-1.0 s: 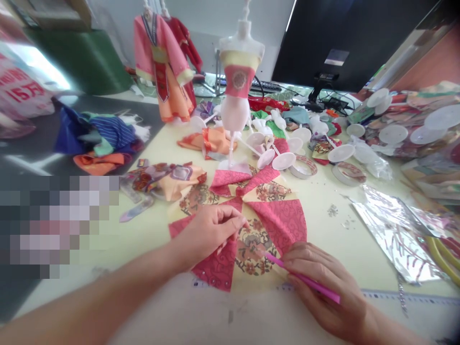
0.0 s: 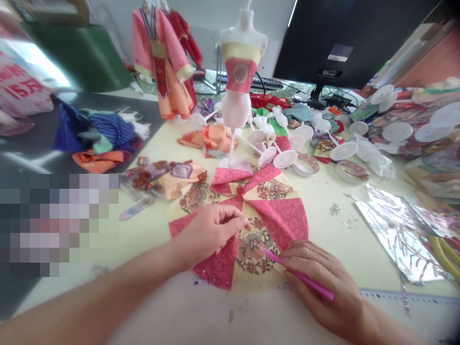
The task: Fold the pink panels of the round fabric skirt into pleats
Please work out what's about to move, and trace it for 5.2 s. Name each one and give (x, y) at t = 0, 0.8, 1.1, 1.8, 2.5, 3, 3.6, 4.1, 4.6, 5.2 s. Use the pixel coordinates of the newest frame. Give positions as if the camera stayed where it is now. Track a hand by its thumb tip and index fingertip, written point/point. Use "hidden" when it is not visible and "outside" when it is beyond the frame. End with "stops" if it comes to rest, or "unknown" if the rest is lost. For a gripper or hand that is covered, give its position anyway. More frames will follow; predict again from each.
pink pen-shaped craft tool: (297, 274) (299, 279) (299, 276) (299, 280) (297, 280) (297, 281) (311, 282) (318, 270) (301, 270) (298, 268)
left hand: (248, 219)/(246, 232) (248, 219)/(244, 233) (249, 220)/(244, 233) (249, 220)/(245, 233) (249, 246)/(245, 256) (254, 253)/(251, 258) (256, 250)/(253, 254) (254, 251)/(256, 251) (251, 251)/(247, 258) (234, 264)/(249, 258)
right hand: (292, 270)/(280, 266) (296, 275)/(283, 271) (294, 273)/(282, 267) (295, 275)/(281, 271) (292, 278)/(279, 274) (293, 277)/(279, 273) (305, 278)/(291, 274) (308, 266)/(299, 267) (293, 267)/(284, 264) (292, 267)/(284, 264)

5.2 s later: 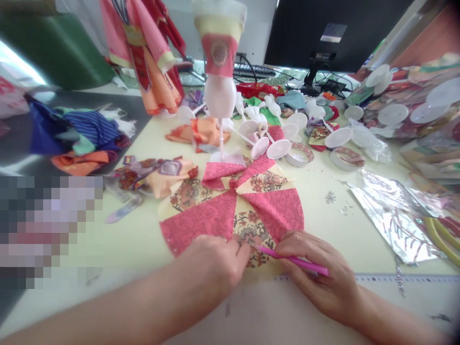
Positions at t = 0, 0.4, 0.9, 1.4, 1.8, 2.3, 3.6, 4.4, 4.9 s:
pink pen-shaped craft tool: (293, 260) (292, 259) (304, 255) (309, 251) (318, 244) (299, 223) (299, 215) (283, 254) (277, 258)
left hand: (229, 259)/(244, 253) (231, 260)/(246, 246) (235, 264)/(252, 246) (232, 259)/(254, 242) (232, 256)/(255, 245) (212, 214)/(218, 213) (221, 207)/(227, 212) (235, 222)/(244, 198) (238, 226)/(247, 197)
right hand: (286, 259)/(277, 256) (287, 258)/(277, 256) (293, 252)/(286, 255) (300, 249)/(293, 251) (308, 245)/(294, 236) (298, 232)/(283, 215) (299, 222)/(287, 211) (284, 257)/(264, 252) (278, 261)/(258, 255)

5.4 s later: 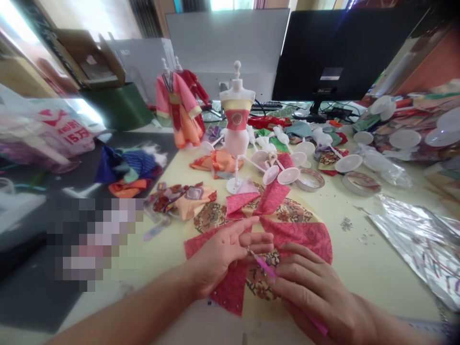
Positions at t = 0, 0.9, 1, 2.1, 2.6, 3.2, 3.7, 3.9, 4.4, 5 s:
pink pen-shaped craft tool: (286, 288) (285, 288) (285, 288) (309, 261) (304, 246) (299, 245) (300, 240) (299, 240) (299, 241) (294, 247)
left hand: (256, 251)/(259, 218) (260, 249)/(257, 216) (260, 249)/(257, 216) (240, 242)/(247, 243) (254, 248)/(253, 261) (239, 253)/(251, 252) (245, 257)/(260, 255) (249, 259)/(265, 250) (260, 255)/(265, 250) (257, 255)/(264, 260)
right hand: (292, 296)/(270, 288) (293, 290)/(269, 284) (293, 291)/(270, 285) (307, 259)/(295, 261) (300, 241)/(294, 247) (296, 238)/(291, 245) (296, 234)/(291, 241) (295, 236)/(292, 243) (297, 236)/(292, 243) (294, 242)/(287, 248)

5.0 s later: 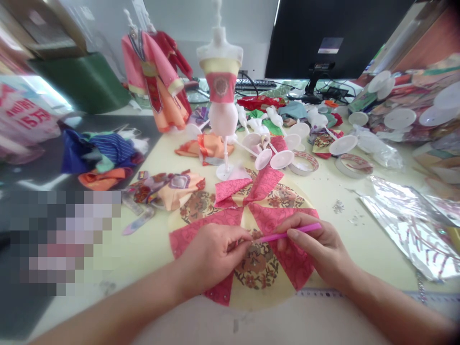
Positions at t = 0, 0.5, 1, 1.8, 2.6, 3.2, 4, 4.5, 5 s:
pink pen-shaped craft tool: (287, 234) (295, 234) (277, 243) (314, 248) (305, 234) (303, 231) (297, 247) (294, 248) (293, 249)
tiny silver rhinestone: hidden hidden hidden (254, 236) (255, 239) (256, 241) (246, 231) hidden hidden
left hand: (248, 243)/(255, 247) (251, 240)/(250, 249) (265, 256)/(264, 263) (258, 236)/(260, 250) (260, 237)/(255, 254) (263, 240)/(254, 256) (252, 229)/(254, 241) (250, 234)/(256, 242) unknown
right hand: (286, 229)/(279, 235) (293, 228)/(287, 234) (272, 255)/(260, 248) (319, 252)/(304, 246) (313, 229)/(300, 230) (313, 226)/(301, 230) (295, 246)/(283, 246) (292, 248)/(279, 248) (291, 248)/(280, 248)

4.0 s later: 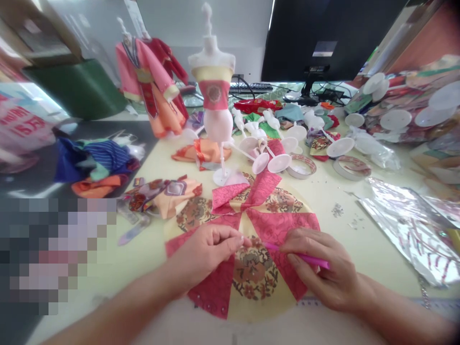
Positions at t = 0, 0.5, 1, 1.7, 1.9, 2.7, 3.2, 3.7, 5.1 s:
pink pen-shaped craft tool: (296, 256) (292, 257) (292, 258) (293, 257) (293, 258) (294, 257) (295, 245) (271, 253) (278, 243)
right hand: (293, 255)/(281, 255) (290, 257)/(277, 257) (290, 257)/(278, 258) (290, 257)/(279, 257) (288, 257)/(277, 256) (290, 257)/(278, 258) (297, 252)/(279, 246) (280, 264)/(260, 263) (275, 260)/(265, 257)

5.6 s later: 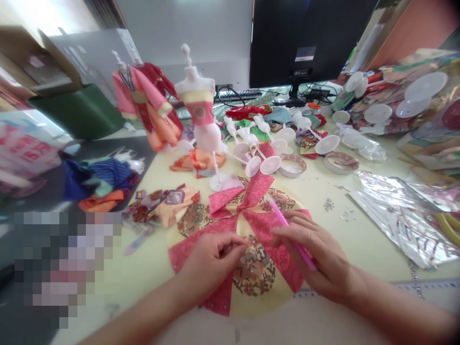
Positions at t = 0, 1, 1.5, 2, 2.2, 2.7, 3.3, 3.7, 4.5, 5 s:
pink pen-shaped craft tool: (291, 234) (263, 233) (272, 246) (279, 250) (281, 251) (278, 253) (284, 271) (284, 277) (285, 276) (290, 278)
left hand: (248, 247)/(249, 253) (249, 252)/(253, 255) (264, 263)/(266, 268) (265, 260)/(260, 270) (265, 260)/(258, 269) (267, 259)/(256, 269) (241, 246)/(237, 250) (241, 239)/(238, 246) stops
right hand: (285, 244)/(271, 235) (269, 244)/(258, 250) (273, 259)/(266, 268) (276, 265)/(266, 272) (276, 266)/(266, 272) (277, 267)/(264, 273) (283, 279)/(262, 265) (284, 281)/(265, 276) (285, 276)/(266, 274) (290, 276)/(270, 275)

